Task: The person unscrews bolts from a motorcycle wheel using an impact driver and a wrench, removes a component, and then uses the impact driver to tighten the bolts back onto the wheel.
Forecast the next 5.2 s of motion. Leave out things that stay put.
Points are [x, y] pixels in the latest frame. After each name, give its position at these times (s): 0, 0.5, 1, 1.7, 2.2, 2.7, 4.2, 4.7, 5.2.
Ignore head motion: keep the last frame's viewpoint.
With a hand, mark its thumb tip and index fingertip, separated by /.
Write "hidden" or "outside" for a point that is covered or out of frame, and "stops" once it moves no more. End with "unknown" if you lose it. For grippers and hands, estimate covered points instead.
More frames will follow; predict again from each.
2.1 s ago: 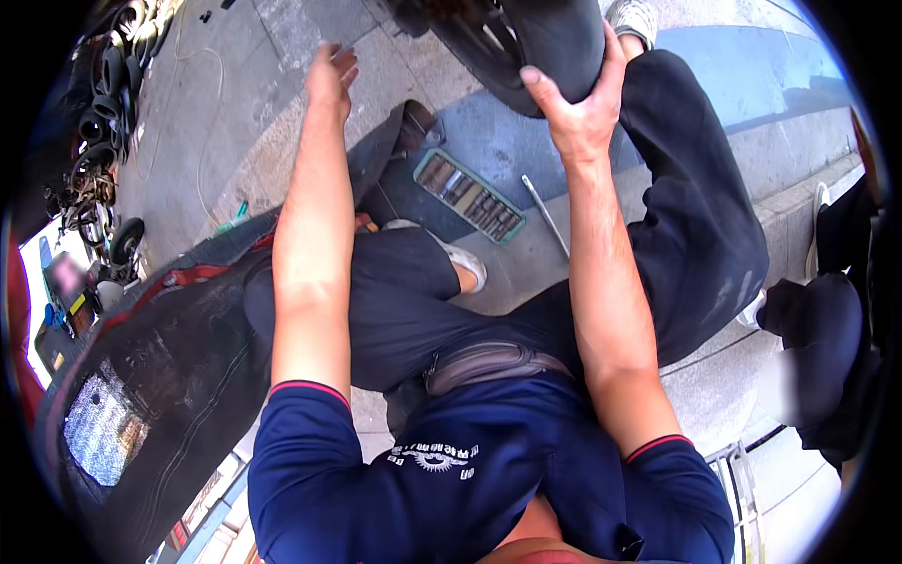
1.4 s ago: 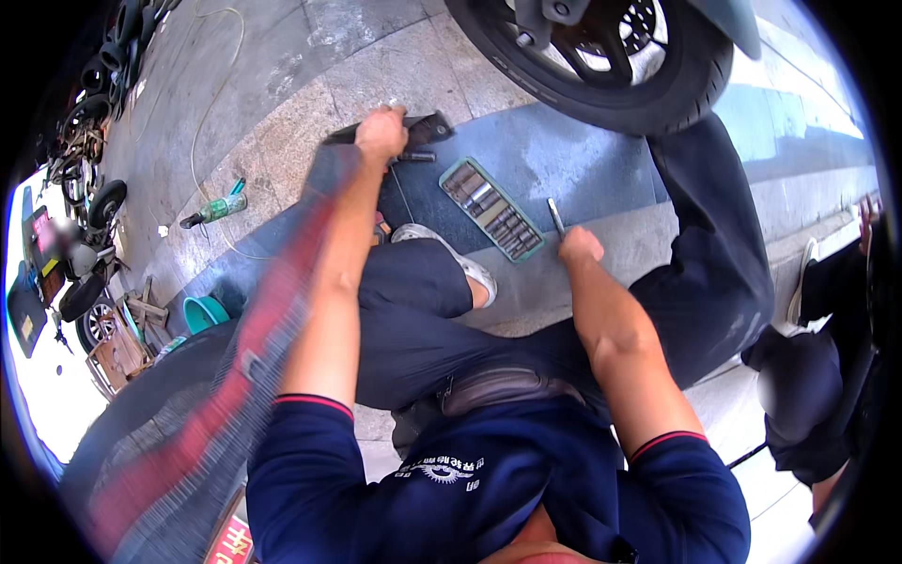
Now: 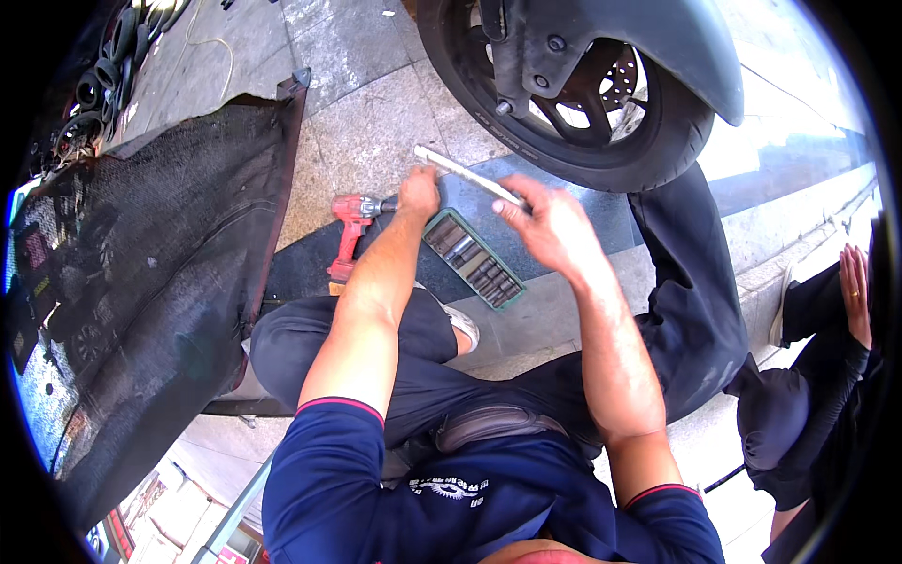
L-shaped metal socket wrench: [486, 185] [521, 158] [514, 147] [474, 241] [553, 208] [534, 230] [520, 253] [521, 260] [523, 265]
small silver axle nut: hidden hidden [411, 146] [452, 97] [493, 54] hidden hidden [468, 114] [504, 98]
left hand: [429, 188]/[431, 177] [445, 193]/[438, 181] [424, 151]/[417, 144] [494, 218]/[506, 233] [504, 57]/[484, 36] [490, 3]/[524, 40] [438, 199]/[428, 190] [470, 114]/[469, 117] [503, 95]/[497, 102]
right hand: [498, 206]/[502, 190] [520, 177]/[526, 167] [511, 186]/[512, 155] [473, 256]/[494, 238] [540, 193]/[557, 187] [524, 211]/[537, 198] [519, 267]/[525, 266] [527, 271]/[529, 263] [525, 250]/[530, 245]

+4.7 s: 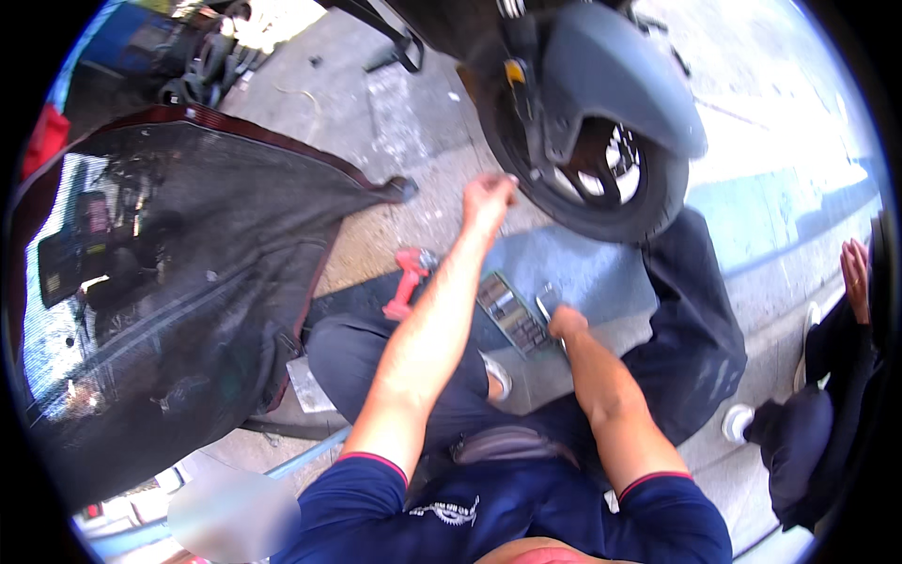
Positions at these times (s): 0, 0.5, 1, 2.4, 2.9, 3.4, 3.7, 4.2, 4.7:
small silver axle nut: [510, 180] [537, 168] [525, 168] [523, 169] [525, 168] [526, 168] [526, 167] [525, 165] [506, 159]
left hand: [511, 181]/[511, 184] [536, 164]/[532, 171] [531, 171]/[517, 172] [526, 174]/[513, 170] [529, 175]/[517, 166] [527, 171]/[516, 170] [525, 168]/[513, 167] [523, 162]/[524, 180] [504, 156]/[503, 163]
right hand: [556, 329]/[558, 322] [555, 310]/[561, 307] [555, 325]/[554, 322] [533, 323]/[541, 315] [536, 322]/[541, 315] [538, 323]/[542, 316] [539, 324]/[540, 317] [629, 221]/[631, 224] [618, 197]/[680, 153]

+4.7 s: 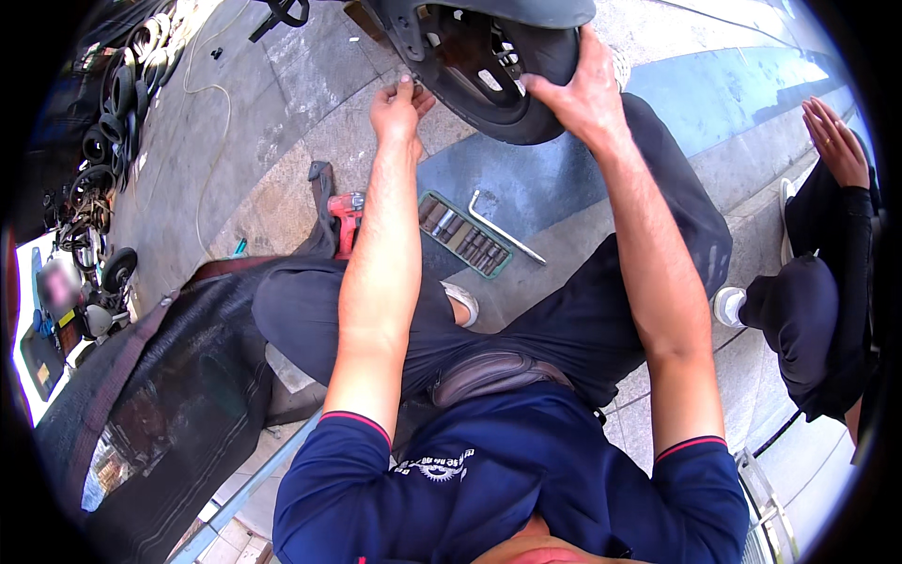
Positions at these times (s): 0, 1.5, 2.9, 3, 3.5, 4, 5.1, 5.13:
red cordless impact driver: [347, 221] [347, 221] [376, 225] [425, 202] [475, 362] [633, 200] [618, 184] [618, 184]
motorcycle front wheel: [486, 63] [480, 80] [447, 114] stops
small silver axle nut: [410, 80] [387, 75] hidden hidden hidden hidden hidden hidden
dark metal socket: [385, 194] [385, 194] [351, 205] [310, 211] [247, 231] hidden hidden hidden
left hand: [405, 78]/[409, 86] [378, 70]/[379, 66] [355, 202]/[344, 203] [326, 200]/[316, 207] [222, 225]/[230, 238] [454, 254]/[434, 244] [469, 247]/[476, 234] [472, 247]/[477, 233]
right hand: [526, 79]/[585, 22] [471, 108]/[532, 42] [441, 159]/[457, 90] [393, 214]/[383, 153] [429, 338]/[420, 311] [601, 240]/[611, 186] [590, 179]/[583, 162] [585, 179]/[581, 161]

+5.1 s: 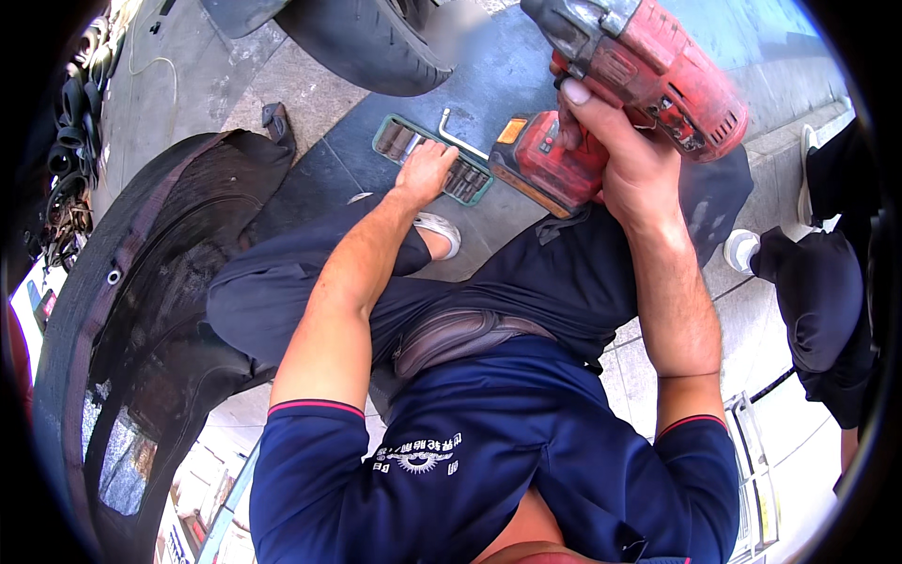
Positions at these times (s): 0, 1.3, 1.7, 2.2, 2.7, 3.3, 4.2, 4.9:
red cordless impact driver: [613, 106] outside outside outside outside outside outside outside
motorcycle front wheel: [369, 39] [370, 16] [377, 13] [386, 10] [377, 18] [375, 15] [376, 24] [395, 21]
left hand: [446, 171]/[450, 155] [365, 24]/[305, 15] [391, 8]/outside [405, 4]/outside [408, 18]/outside [414, 17]/outside [426, 26]/outside [383, 65]/[363, 60]
right hand: [565, 95]/[559, 70] outside outside outside outside outside outside outside

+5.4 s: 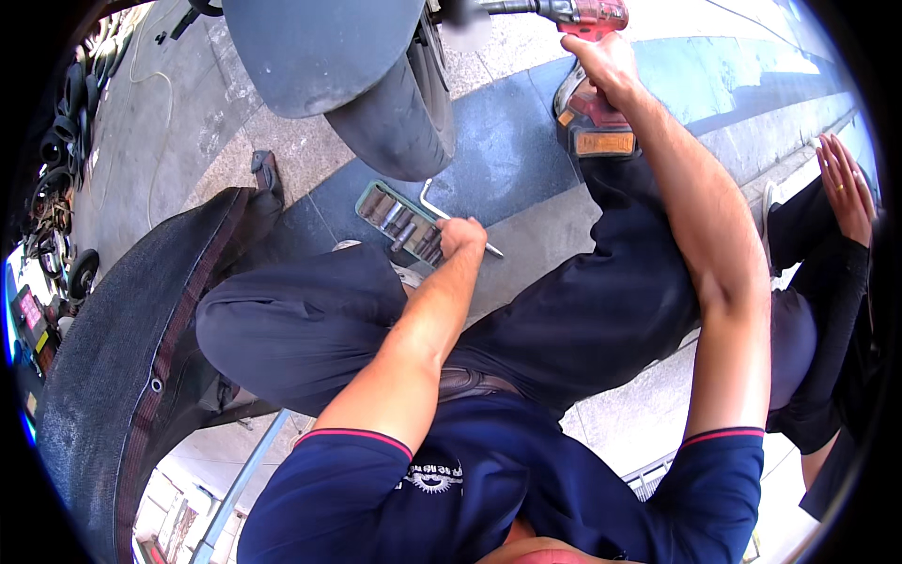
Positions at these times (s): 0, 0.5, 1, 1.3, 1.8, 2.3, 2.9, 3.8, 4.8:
L-shaped metal socket wrench: [454, 223] [463, 220] [391, 201] [314, 146] [301, 127] [339, 112] [323, 112] [315, 123] [362, 101]
long black socket: [505, 7] [503, 8] [510, 5] [526, 5] [528, 3] [529, 0] [532, 4] [522, 3] [518, 6]
left hand: [469, 222]/[446, 231] [470, 219]/[462, 233] [385, 196]/[404, 203] [311, 133]/[333, 140] [303, 114]/[325, 120] [342, 116]/[360, 128] [314, 113]/[333, 123] [321, 110]/[341, 124] [342, 105]/[359, 121]

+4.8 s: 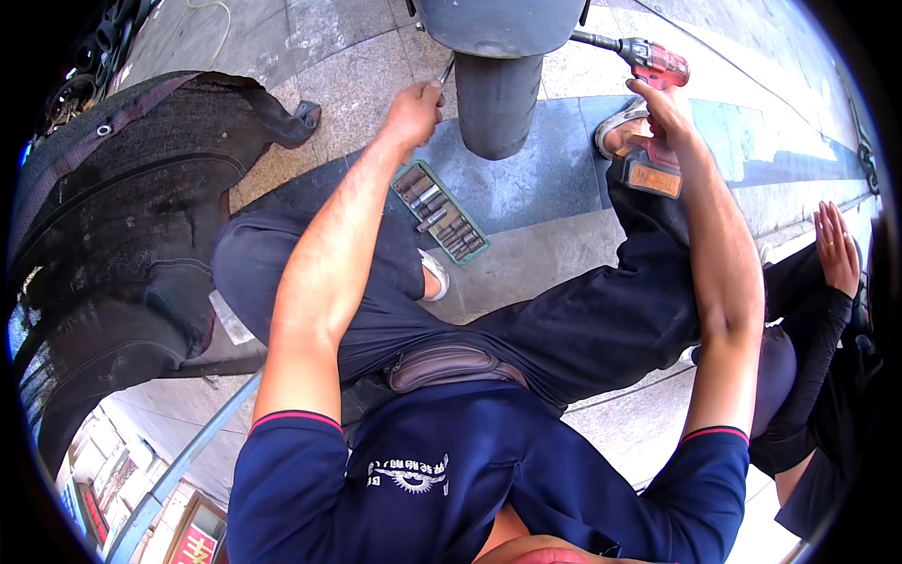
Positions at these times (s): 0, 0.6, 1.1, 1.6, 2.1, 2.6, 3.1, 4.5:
L-shaped metal socket wrench: [443, 78] [407, 75] [380, 95] [348, 85] [407, 77] [417, 85] [444, 177] [496, 194]
red cordless impact driver: [655, 109] [656, 108] [655, 108] [653, 109] [658, 110] [654, 112] [650, 109] [638, 104]
long black socket: [592, 39] [606, 42] [607, 40] [604, 41] [603, 41] [588, 40] [582, 38] [571, 36]
left hand: [418, 77]/[428, 97] [396, 68]/[411, 88] [383, 69]/[394, 87] [370, 70]/[386, 88] [407, 68]/[417, 92] [418, 76]/[428, 99] [448, 176]/[445, 192] [494, 75]/[450, 32]
right hand: [628, 81]/[648, 107] [631, 82]/[648, 104] [630, 81]/[648, 102] [628, 82]/[644, 104] [635, 86]/[646, 108] [633, 84]/[644, 111] [629, 82]/[644, 110] [619, 80]/[636, 90]

